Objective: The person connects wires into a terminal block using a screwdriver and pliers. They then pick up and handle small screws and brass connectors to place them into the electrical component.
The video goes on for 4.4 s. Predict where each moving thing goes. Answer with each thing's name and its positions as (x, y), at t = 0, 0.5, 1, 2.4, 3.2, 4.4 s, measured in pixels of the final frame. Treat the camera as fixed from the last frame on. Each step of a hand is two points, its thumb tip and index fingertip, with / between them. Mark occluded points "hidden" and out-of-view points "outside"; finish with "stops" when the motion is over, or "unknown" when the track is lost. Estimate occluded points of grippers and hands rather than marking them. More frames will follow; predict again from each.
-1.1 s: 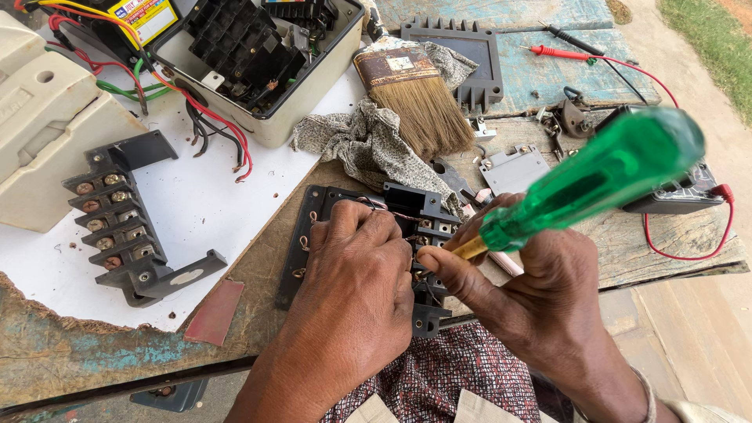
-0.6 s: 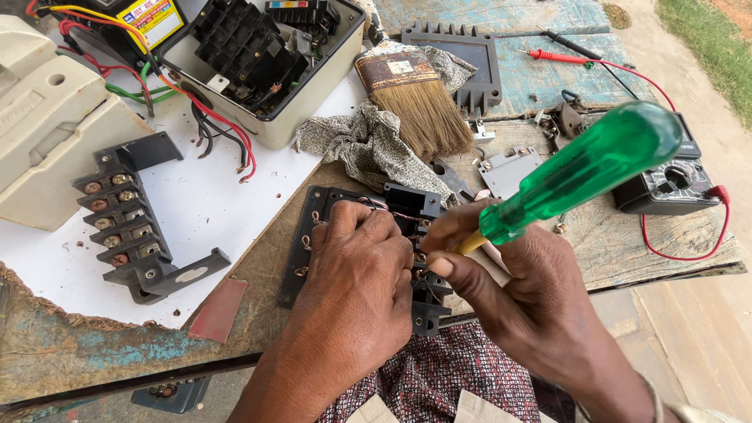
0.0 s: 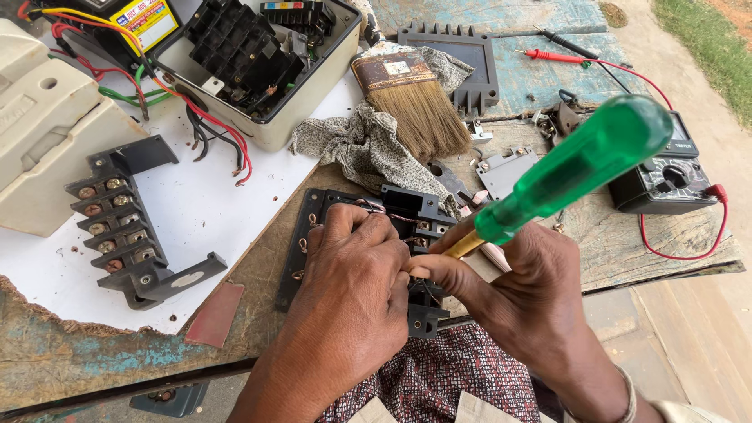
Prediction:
green-handled screwdriver: (538, 194) (537, 190) (551, 210) (561, 227) (513, 183) (536, 197)
left hand: (411, 279)/(404, 267) (401, 284)/(403, 270) (399, 291)/(401, 270) (397, 289)/(404, 262) (400, 286)/(403, 273) (440, 266)/(451, 241)
right hand: (413, 264)/(432, 232) (430, 268)/(435, 236) (439, 277)/(437, 243) (444, 276)/(436, 243) (424, 259)/(430, 241) (716, 126)/(482, 201)

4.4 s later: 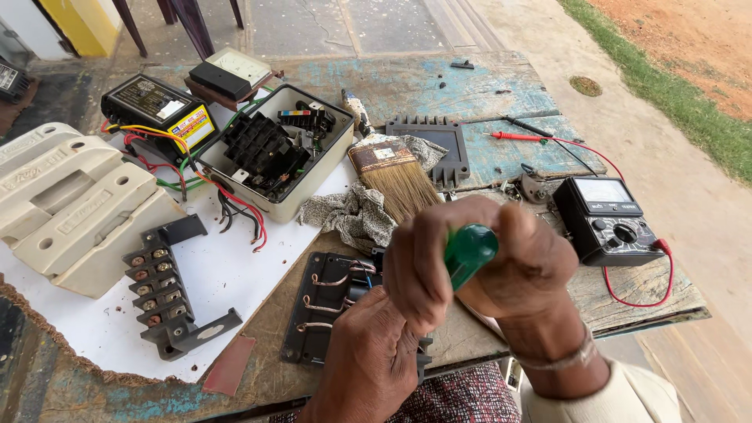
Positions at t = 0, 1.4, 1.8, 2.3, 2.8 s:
green-handled screwdriver: (461, 258) (452, 249) (433, 269) (452, 289) (418, 291)
left hand: (424, 314)/(432, 292) (396, 388)/(387, 258) (393, 392)/(386, 263) (396, 391)/(385, 268) (404, 396)/(385, 269)
right hand: (545, 216)/(433, 261) (433, 223)/(465, 269) (473, 170)/(458, 233) (525, 211)/(507, 266) (462, 187)/(480, 258)

